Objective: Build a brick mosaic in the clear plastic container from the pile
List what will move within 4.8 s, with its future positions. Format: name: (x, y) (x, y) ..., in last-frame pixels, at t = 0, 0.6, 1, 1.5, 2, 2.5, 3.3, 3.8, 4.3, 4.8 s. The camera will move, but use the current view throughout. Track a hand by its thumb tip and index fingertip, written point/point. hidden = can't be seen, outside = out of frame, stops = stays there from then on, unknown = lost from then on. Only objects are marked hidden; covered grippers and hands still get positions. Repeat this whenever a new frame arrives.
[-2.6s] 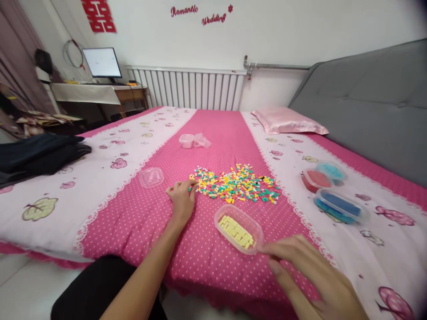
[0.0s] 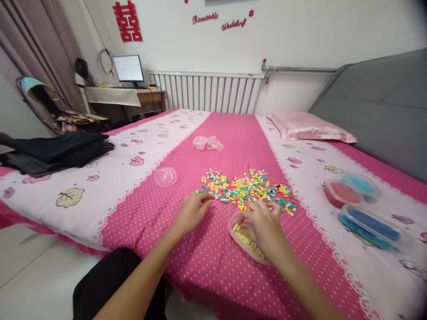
right hand: (241, 219)/(237, 225) (276, 231)/(274, 235) (251, 211)/(243, 204) (239, 215)/(240, 208) (236, 222)/(236, 211) (240, 224)/(242, 216) (238, 223)/(239, 214) (239, 219)/(241, 210) stops

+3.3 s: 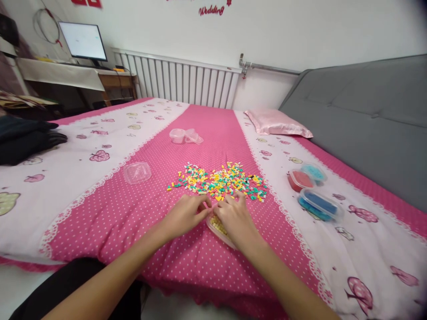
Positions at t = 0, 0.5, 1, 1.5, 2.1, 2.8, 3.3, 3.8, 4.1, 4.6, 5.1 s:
left hand: (215, 210)/(211, 210) (215, 211)/(212, 208) (217, 211)/(213, 210) (217, 210)/(213, 211) (208, 206)/(206, 200) (191, 183)/(189, 176) (192, 178)/(188, 171) (224, 211)/(213, 218) (231, 215)/(223, 217) (228, 216)/(219, 218) (213, 198)/(208, 191)
right hand: (215, 218)/(216, 208) (217, 213)/(218, 204) (216, 213)/(218, 204) (217, 212)/(218, 204) (232, 202)/(230, 204) (268, 225)/(266, 211) (268, 226)/(265, 213) (276, 221)/(272, 209) (237, 216)/(229, 210) (224, 211)/(216, 212) (224, 214)/(225, 214)

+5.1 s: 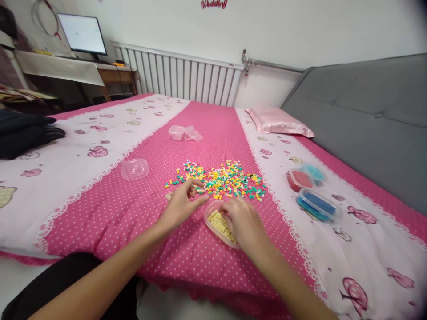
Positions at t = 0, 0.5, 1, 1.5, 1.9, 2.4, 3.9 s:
left hand: (210, 196)/(205, 189) (211, 203)/(207, 199) (213, 206)/(209, 202) (214, 207)/(210, 202) (213, 205)/(211, 205) (202, 198)/(199, 199) (226, 182)/(221, 180)
right hand: (220, 213)/(221, 213) (214, 216)/(219, 211) (212, 216)/(218, 210) (213, 216)/(220, 213) (220, 212)/(220, 216) (229, 188)/(228, 187) (221, 178)/(224, 180)

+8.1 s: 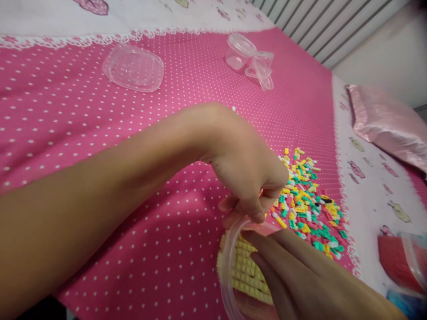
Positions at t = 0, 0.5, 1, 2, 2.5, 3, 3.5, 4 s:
small pale yellow brick: hidden hidden hidden hidden (245, 239) (249, 227) stops
left hand: (259, 219)/(238, 228) (258, 219)/(237, 226) (257, 222)/(239, 228) (254, 218)/(236, 229) (255, 219)/(237, 225) (263, 133)/(261, 142) (264, 157)/(262, 155) (267, 149)/(268, 153)

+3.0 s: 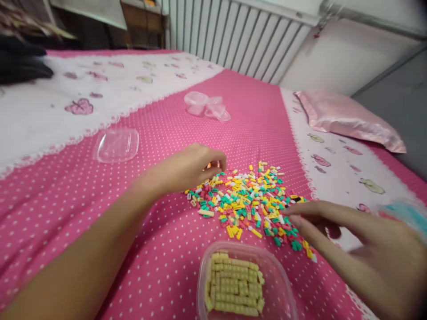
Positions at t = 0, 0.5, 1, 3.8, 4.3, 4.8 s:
left hand: (219, 172)/(222, 177) (232, 184)/(232, 182) (234, 176)/(237, 178) (250, 210)/(261, 199) (240, 203)/(250, 194) (234, 188)/(240, 194)
right hand: (294, 213)/(288, 213) (258, 194)/(246, 186) (259, 192)/(249, 182) unknown

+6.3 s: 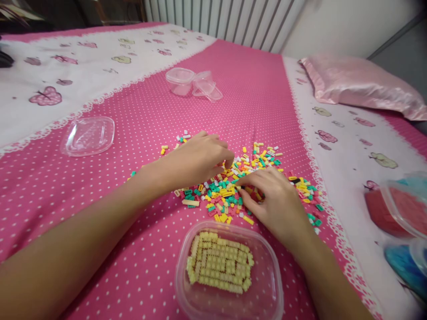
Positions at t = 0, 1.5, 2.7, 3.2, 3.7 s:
small pale yellow brick: hidden (249, 245) hidden (228, 235) (228, 235)
left hand: (222, 168)/(224, 170) (240, 193)/(236, 191) (237, 194)/(235, 191) (232, 163)/(238, 160) (262, 153)/(239, 0)
right hand: (242, 189)/(239, 188) (249, 247)/(254, 244) unknown

